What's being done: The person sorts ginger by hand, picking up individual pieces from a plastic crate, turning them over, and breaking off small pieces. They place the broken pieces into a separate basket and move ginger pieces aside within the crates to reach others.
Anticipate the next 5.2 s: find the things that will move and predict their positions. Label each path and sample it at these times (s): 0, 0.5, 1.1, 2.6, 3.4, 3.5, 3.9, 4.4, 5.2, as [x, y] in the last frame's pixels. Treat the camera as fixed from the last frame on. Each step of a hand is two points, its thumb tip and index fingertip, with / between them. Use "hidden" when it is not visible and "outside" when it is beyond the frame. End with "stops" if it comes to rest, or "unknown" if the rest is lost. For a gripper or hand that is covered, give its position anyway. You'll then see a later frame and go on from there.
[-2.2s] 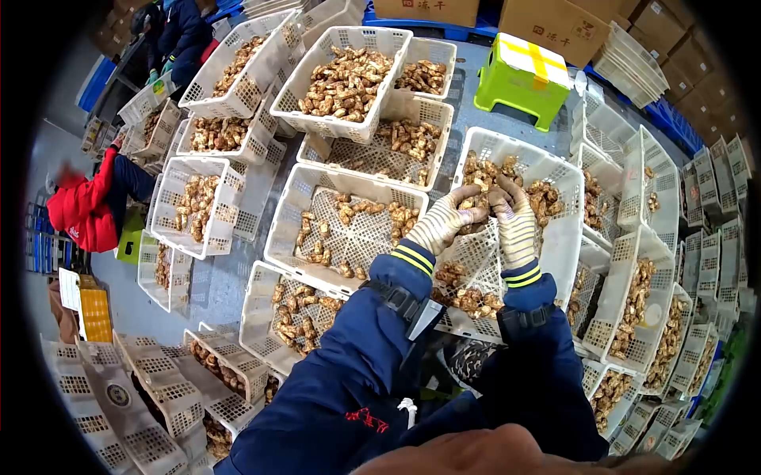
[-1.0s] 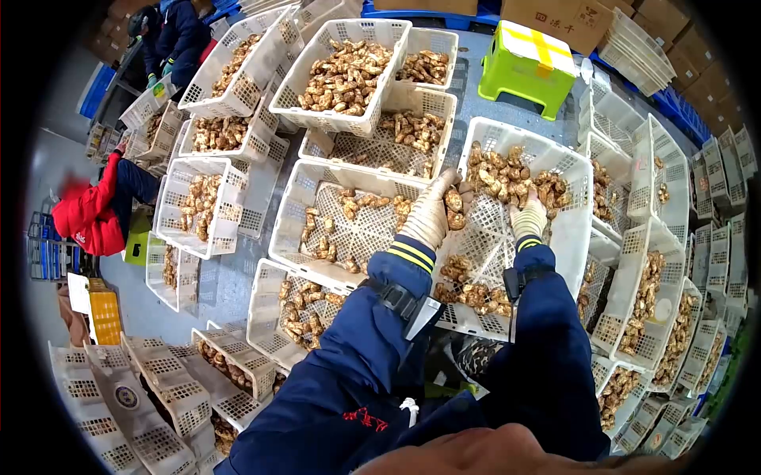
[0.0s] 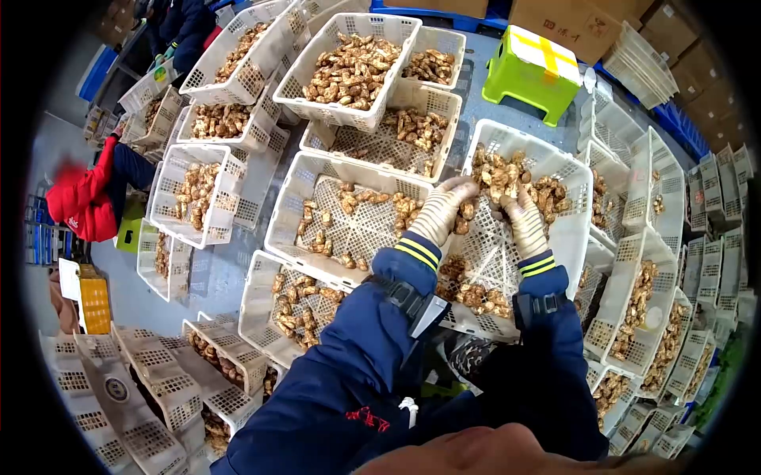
handful of ginger pieces: [463, 214] [447, 201] [448, 200] [449, 201] [452, 202] [452, 202] [454, 201] [457, 206] [449, 188]
pale knobby ginger piece: [503, 190] [473, 260] [467, 265] hidden hidden hidden hidden hidden hidden
ginger piece with brown tip: hidden [517, 221] [517, 221] [517, 221] [517, 221] [516, 223] [519, 223] [511, 213] [441, 147]
left hand: [474, 186]/[473, 179] [442, 167]/[442, 164] [442, 165]/[444, 163] [449, 167]/[451, 168] [448, 168]/[444, 164] [448, 168]/[445, 164] [449, 168]/[448, 165] [463, 174]/[461, 170] [449, 157]/[446, 157]
right hand: [506, 199]/[513, 184] [478, 275]/[478, 250] [474, 278]/[470, 260] [615, 259]/[606, 253] [526, 215]/[536, 210] [521, 212]/[534, 210] [527, 220]/[523, 208] [528, 220]/[525, 206] [507, 193]/[512, 178]

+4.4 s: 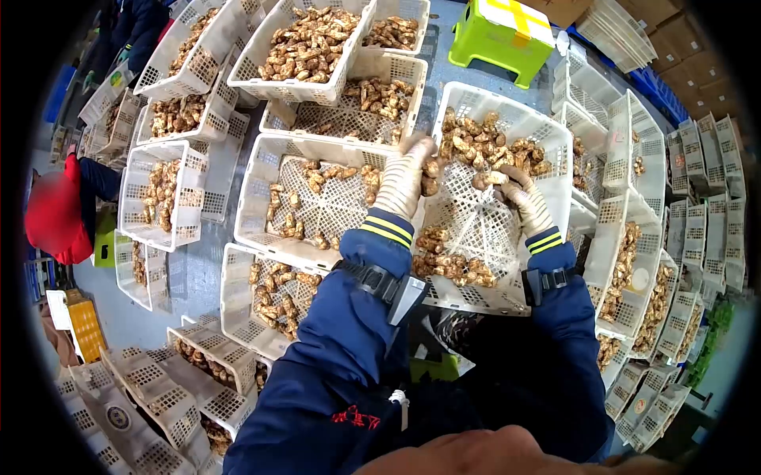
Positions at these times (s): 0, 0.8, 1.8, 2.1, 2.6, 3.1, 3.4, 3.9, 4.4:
handful of ginger pieces: [429, 176] [418, 158] [412, 155] [411, 158] [414, 159] [416, 159] [425, 159] [426, 155] [395, 153]
ginger piece with brown tip: [489, 179] [406, 114] [391, 114] [388, 116] [395, 116] [397, 117] [413, 115] [421, 118] [384, 119]
brown ginger piece: hidden hidden [447, 150] [448, 184] [451, 239] hidden hidden hidden hidden
slender pale ginger piece: hidden hidden hidden hidden hidden hidden hidden [469, 153] [427, 148]
left hand: [432, 141]/[430, 137] [415, 124]/[412, 123] [400, 121]/[394, 123] [398, 121]/[393, 121] [404, 122]/[402, 122] [407, 124]/[405, 125] [413, 124]/[428, 125] [390, 115]/[426, 112] [374, 120]/[394, 114]
right hand: [507, 186]/[502, 171] [482, 157]/[486, 142] [445, 155]/[448, 133] [452, 180]/[452, 170] [466, 202]/[465, 191] [462, 158]/[460, 147] [453, 159]/[451, 150] [460, 158]/[469, 145] [429, 148]/[430, 126]

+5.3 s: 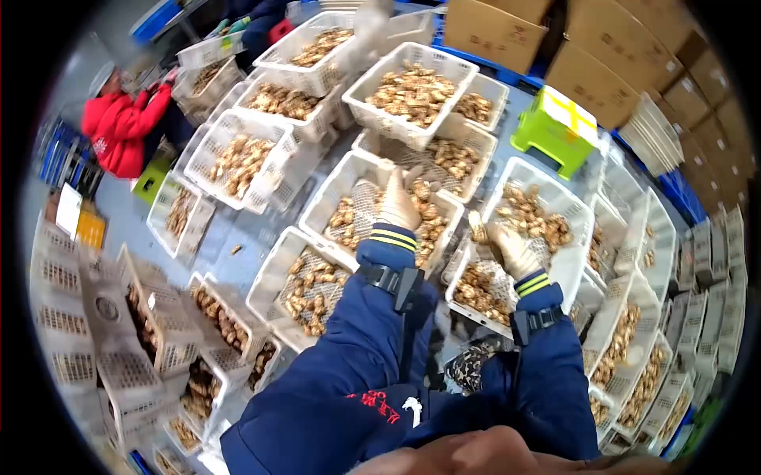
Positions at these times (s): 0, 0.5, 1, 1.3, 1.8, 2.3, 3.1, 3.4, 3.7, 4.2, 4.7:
handful of ginger pieces: [419, 196] [398, 203] hidden hidden hidden hidden hidden hidden hidden hidden hidden
slender pale ginger piece: [478, 227] [459, 163] hidden hidden hidden hidden hidden hidden hidden hidden hidden
short tan ginger piece: hidden hidden hidden hidden [534, 237] [517, 228] hidden hidden hidden hidden hidden
pale stubby ginger piece: hidden hidden hidden hidden hidden hidden [505, 212] [508, 213] [492, 218] stops
plump ginger piece: hidden hidden hidden hidden hidden hidden hidden hidden [536, 223] [518, 226] [518, 290]
left hand: [396, 167]/[420, 169] [375, 179]/[387, 179] [355, 242]/[356, 237] [377, 177]/[385, 175] [487, 186]/[489, 187] [493, 187]/[495, 187] [482, 179]/[482, 177] [489, 189]/[492, 195] [500, 194]/[501, 197] [493, 192]/[495, 191] [491, 191]/[494, 190]
right hand: [492, 230]/[480, 229] [472, 167]/[462, 156] [456, 254]/[456, 242] [470, 268]/[466, 262] [526, 245]/[531, 234] [523, 232]/[525, 228] [504, 217]/[509, 207] [514, 214]/[508, 213] [533, 222]/[538, 217] [515, 235]/[522, 224] [519, 297]/[520, 291]

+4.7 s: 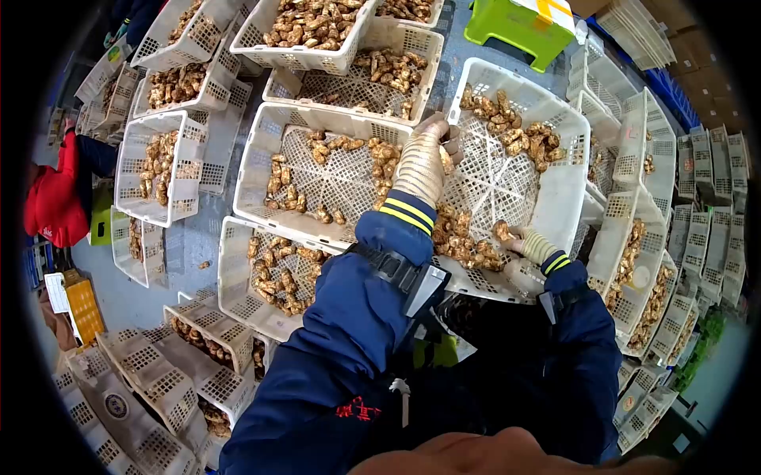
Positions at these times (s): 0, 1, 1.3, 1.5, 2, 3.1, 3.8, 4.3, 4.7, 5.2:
pale stubby ginger piece: [446, 160] [449, 160] [450, 162] [456, 166] [454, 164] [500, 177] [643, 237] hidden hidden hidden
plump ginger piece: [503, 232] [519, 247] stops
small brown ginger piece: hidden hidden hidden [516, 167] [509, 176] [502, 198] [646, 262] hidden hidden hidden
left hand: [440, 122]/[446, 116] [446, 121]/[451, 115] [450, 125]/[451, 118] [459, 131]/[458, 120] [456, 131]/[454, 118] [506, 181]/[509, 158] [494, 152]/[481, 131] [488, 144]/[474, 130] [492, 147]/[479, 135] [493, 151]/[482, 137]
right hand: [506, 243]/[506, 231] [531, 149]/[538, 131] [537, 145]/[537, 138] [542, 157]/[541, 145] [514, 188]/[517, 171] [517, 190]/[489, 182] [653, 263]/[648, 258] [576, 160]/[582, 146] [546, 130]/[543, 125] [546, 147]/[548, 129]

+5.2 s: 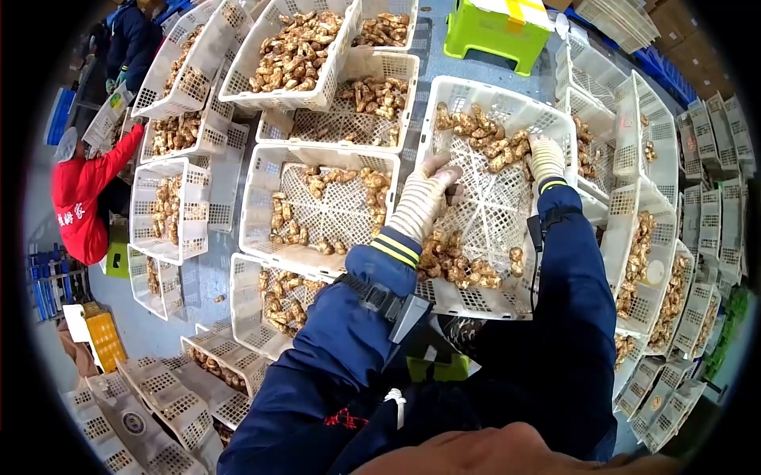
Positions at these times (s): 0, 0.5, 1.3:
knobby tan ginger piece: [524, 147] [512, 155] [483, 174]
left hand: [458, 170]/[451, 157] [464, 174]/[457, 162] [468, 172]/[471, 171]
right hand: [533, 154]/[532, 134] [527, 148]/[524, 138] [488, 188]/[487, 153]

